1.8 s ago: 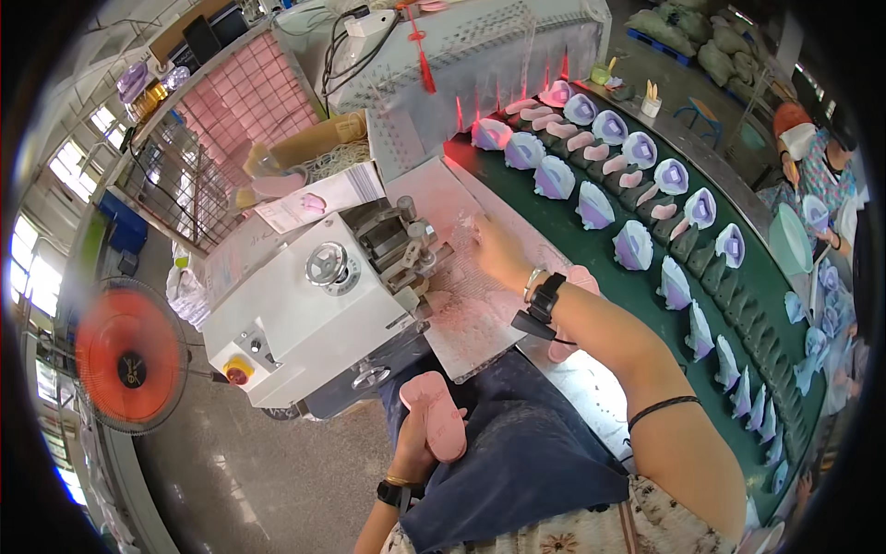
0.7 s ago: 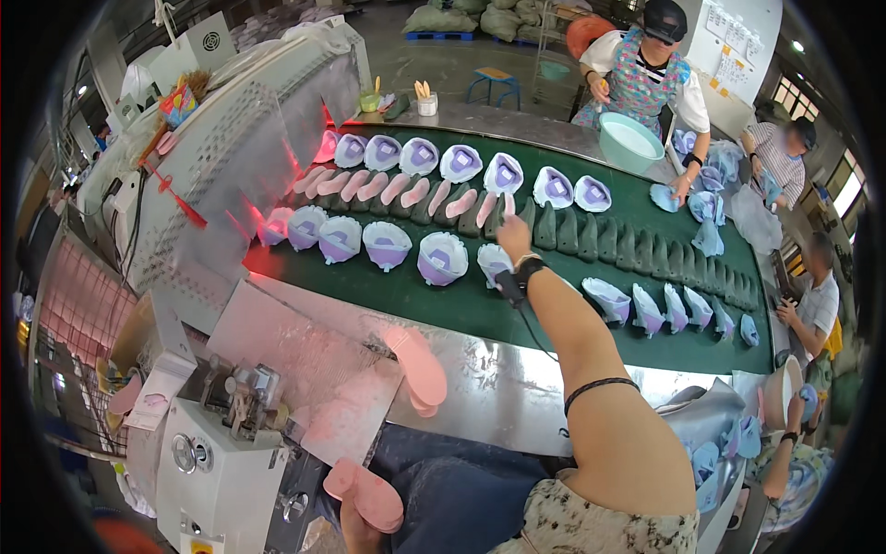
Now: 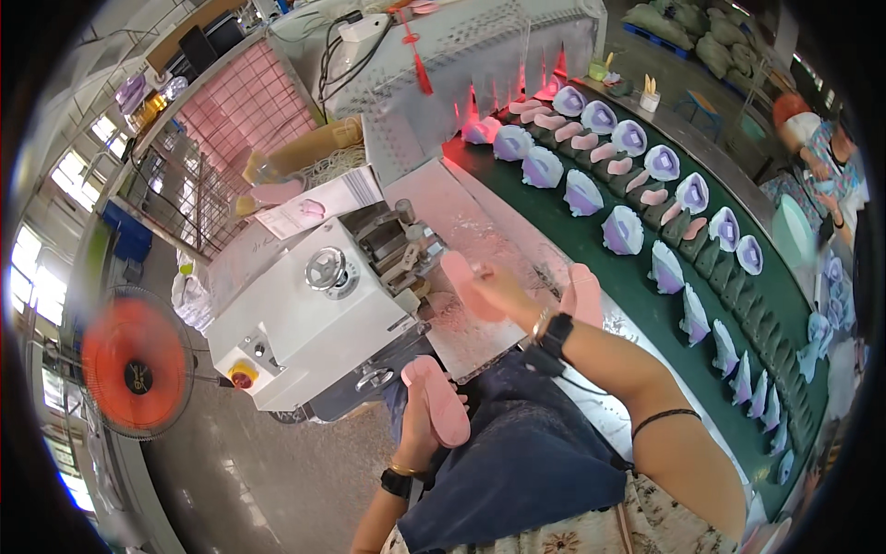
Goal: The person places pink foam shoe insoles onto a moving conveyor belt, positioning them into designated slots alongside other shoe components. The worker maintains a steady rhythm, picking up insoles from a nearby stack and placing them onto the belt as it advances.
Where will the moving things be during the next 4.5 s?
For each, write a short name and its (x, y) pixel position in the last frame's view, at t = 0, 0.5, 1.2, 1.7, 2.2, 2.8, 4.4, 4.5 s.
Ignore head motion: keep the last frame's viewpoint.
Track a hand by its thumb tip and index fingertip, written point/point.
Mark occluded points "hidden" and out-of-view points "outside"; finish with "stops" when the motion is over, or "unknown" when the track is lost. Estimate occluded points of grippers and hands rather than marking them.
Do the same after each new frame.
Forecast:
stack of pink insoles: (438, 400) (431, 414) (458, 400) (471, 401) (480, 396) (451, 416) (489, 394) (489, 396)
pink foam insole: (469, 285) (443, 261) (703, 230) (709, 237) (708, 225) stops
pink foam insole: hidden hidden hidden hidden hidden (469, 265) (722, 233) (722, 233)
left hand: (422, 375)/(450, 376) (416, 391)/(439, 393) (446, 374)/(464, 386) (465, 383)/(476, 383) (480, 385)/(487, 379) (434, 393)/(456, 395) (487, 392)/(495, 382) (489, 384)/(494, 376)
right hand: (471, 281)/(474, 274) (462, 239)/(464, 226) (680, 245)/(688, 246) (695, 256)/(702, 251) (583, 276)/(582, 278) (471, 257)/(474, 259) (552, 311)/(552, 310) (535, 333)/(537, 331)

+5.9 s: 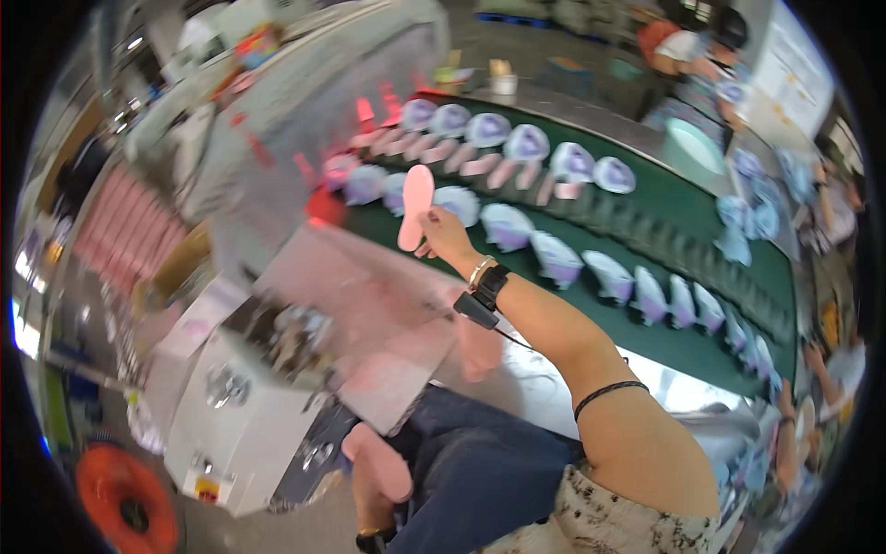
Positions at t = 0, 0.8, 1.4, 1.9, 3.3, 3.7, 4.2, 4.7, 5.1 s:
stack of pink insoles: (379, 461) (399, 436) (391, 465) (377, 475) (387, 452) (380, 473) (386, 477) (385, 470) (404, 457)
pink foam insole: (415, 208) (587, 196) stops
pink foam insole: hidden hidden (338, 322) (333, 304) (608, 195) stops
pink foam insole: hidden hidden hidden hidden (388, 405) (375, 344) (345, 328) (436, 208) (636, 217)
left hand: (358, 450)/(380, 446) (386, 431)/(395, 422) (369, 454)/(393, 444) (355, 462)/(374, 454) (367, 433)/(391, 425) (351, 456)/(381, 446) (361, 463)/(383, 455) (368, 461)/(385, 457) (385, 437)/(404, 434)
right hand: (427, 218)/(425, 225) (430, 349)/(430, 341) (353, 315)/(357, 302) (336, 287)/(340, 283) (388, 393)/(393, 397) (374, 340)/(374, 315) (361, 296)/(363, 276) (442, 223)/(443, 226) (628, 233)/(631, 232)

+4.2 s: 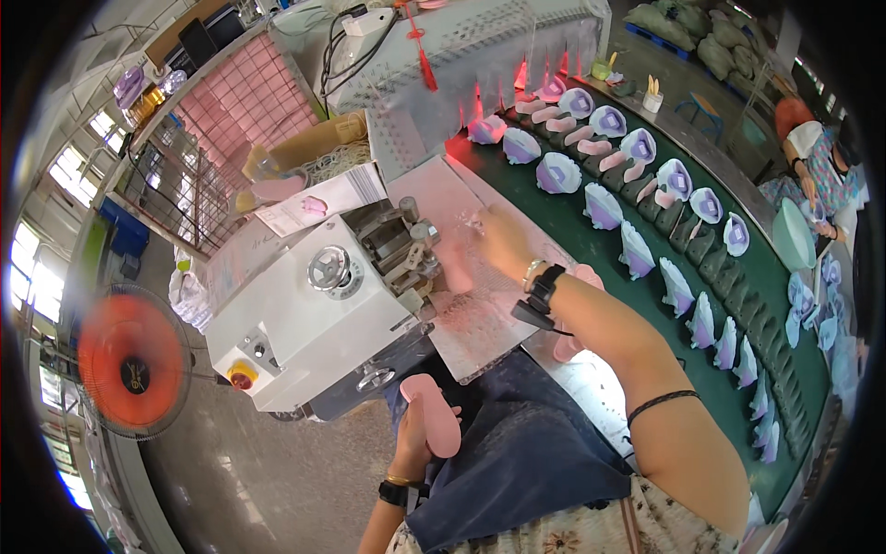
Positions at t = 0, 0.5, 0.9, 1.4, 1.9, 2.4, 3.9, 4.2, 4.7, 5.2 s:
stack of pink insoles: (433, 414) (434, 407) (458, 399) (482, 390) (456, 414) (432, 419) (456, 410) (458, 418) (431, 422) (466, 413)
pink foam insole: (455, 260) (563, 183) (716, 257) (712, 239) stops
pink foam insole: hidden hidden hidden hidden (464, 261) (469, 246) (729, 248) stops
pink foam insole: hidden hidden hidden hidden hidden hidden (489, 283) (470, 254) (484, 205) (731, 270)
left hand: (417, 393)/(438, 392) (421, 393)/(438, 395) (448, 375)/(465, 378) (472, 373)/(481, 369) (438, 391)/(466, 393) (420, 403)/(438, 401) (436, 382)/(467, 379) (444, 392)/(472, 392) (416, 410)/(433, 409) (462, 391)/(478, 395)
right hand: (470, 238)/(476, 221) (563, 198)/(561, 201) (704, 269)/(707, 270) (524, 350)/(530, 352) (474, 259)/(476, 252) (455, 237)/(460, 234) (490, 276)/(498, 262) (486, 251)/(494, 234) (466, 225)/(467, 230) (718, 277)/(725, 274)

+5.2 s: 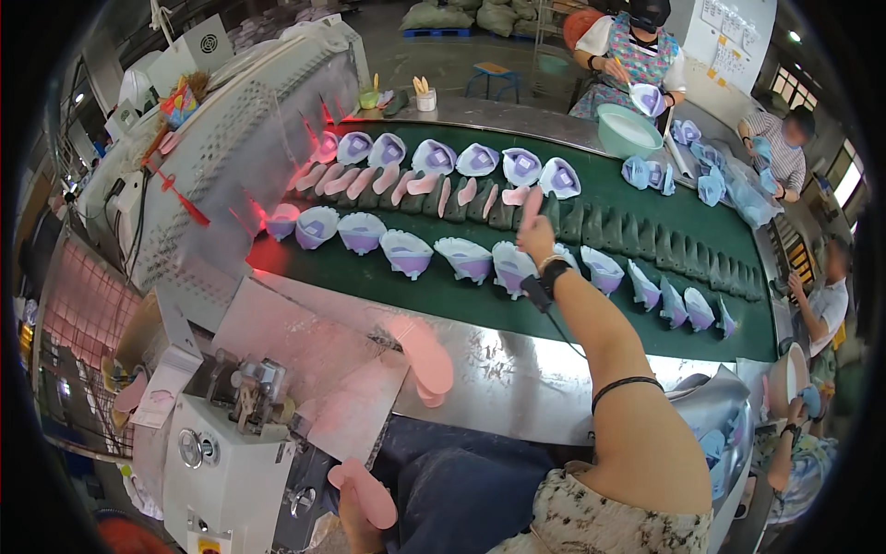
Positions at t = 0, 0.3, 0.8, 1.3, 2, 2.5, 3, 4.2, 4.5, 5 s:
stack of pink insoles: (364, 493) (376, 485) (361, 483) (375, 512) (366, 512) (366, 483) (372, 468) (395, 477) (399, 484) (385, 475)
pink foam insole: (530, 212) (548, 201) (535, 194) stops
pink foam insole: hidden hidden (346, 441) (284, 367) (318, 247) (409, 220) (423, 201) (522, 193) (569, 199) (558, 197)
left hand: (347, 480)/(363, 474) (362, 474)/(370, 464) (340, 474)/(356, 464) (350, 501)/(371, 489) (343, 502)/(361, 498) (349, 469)/(367, 470) (354, 456)/(372, 462) (377, 469)/(390, 483) (384, 480)/(399, 476) (370, 461)/(376, 452)
right hand: (518, 229)/(524, 221) (527, 217)/(531, 213) (350, 437)/(354, 431) (299, 357)/(298, 342) (321, 273)/(326, 272) (424, 223)/(426, 224) (438, 207)/(442, 208) (526, 207)/(528, 209) (563, 209)/(565, 207) (394, 451)/(400, 440)

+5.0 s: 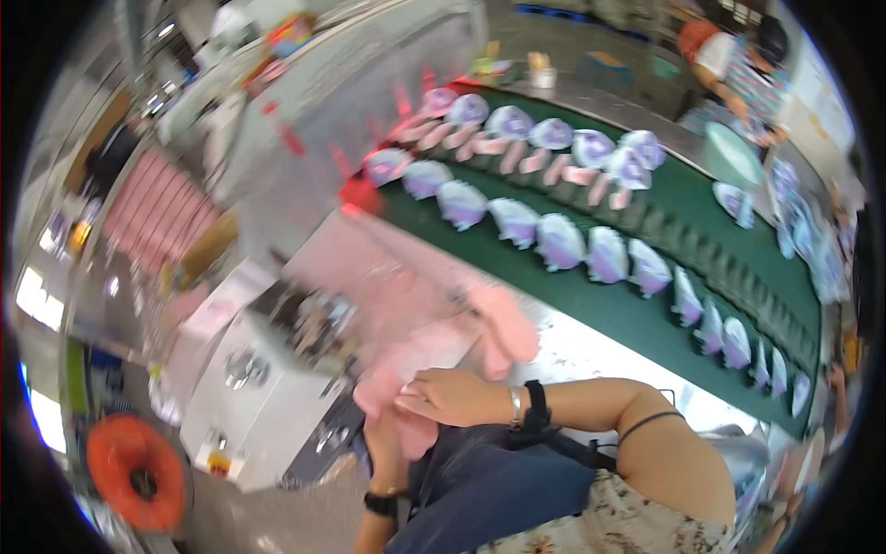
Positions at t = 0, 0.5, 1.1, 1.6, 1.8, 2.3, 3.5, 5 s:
stack of pink insoles: (399, 418) (406, 452) (392, 474) (418, 451) (418, 452) (419, 431) (405, 473) (414, 459)
pink foam insole: hidden (364, 323) (349, 306) (613, 213) (644, 216) (631, 206) stops
pink foam insole: hidden hidden hidden hidden hidden hidden (396, 347) (651, 226)
left hand: (388, 402)/(396, 396) (381, 433)/(413, 425) (372, 460)/(388, 456) (406, 436)/(417, 440) (409, 436)/(421, 430) (407, 427)/(415, 425) (383, 457)/(409, 449) (406, 450)/(412, 443)
right hand: (412, 395)/(421, 388) (374, 315)/(374, 306) (348, 287)/(355, 290) (586, 225)/(591, 222) (631, 231)/(634, 229) (442, 387)/(455, 383) (408, 348)/(403, 325) (645, 235)/(648, 234)

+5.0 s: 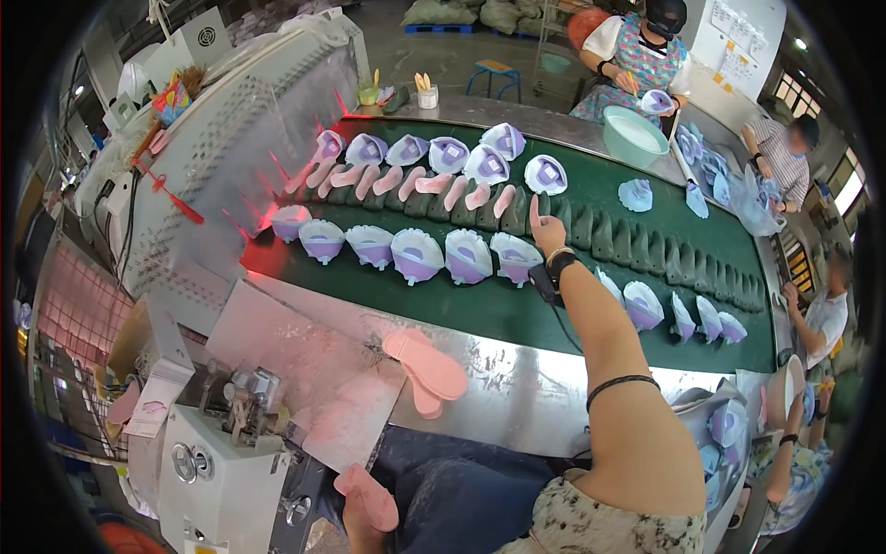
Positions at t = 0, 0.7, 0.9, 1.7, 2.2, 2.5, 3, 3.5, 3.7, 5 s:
stack of pink insoles: (368, 497) (341, 495) (347, 509) (361, 523) (379, 503) (381, 493) (365, 502) (373, 524) (372, 530) (377, 488)
pink foam insole: hidden (326, 436) (310, 396) (258, 317) (541, 218) (554, 206) stops
pink foam insole: hidden hidden hidden hidden hidden hidden (337, 471) (258, 400) (269, 395) (591, 206)
left hand: (357, 492)/(362, 483) (310, 488)/(333, 466) (313, 501)/(342, 480) (333, 511)/(357, 504) (356, 482)/(379, 481) (356, 484)/(377, 483) (336, 489)/(364, 477) (343, 515)/(368, 500) (338, 521)/(365, 506) (349, 482)/(364, 477)
right hand: (531, 222)/(534, 220) (330, 439)/(331, 434) (310, 392)/(311, 389) (273, 322)/(280, 320) (547, 235)/(554, 230) (502, 225)/(507, 216) (351, 434)/(352, 425) (302, 355)/(303, 343) (290, 361)/(302, 354) (390, 414)/(377, 400)

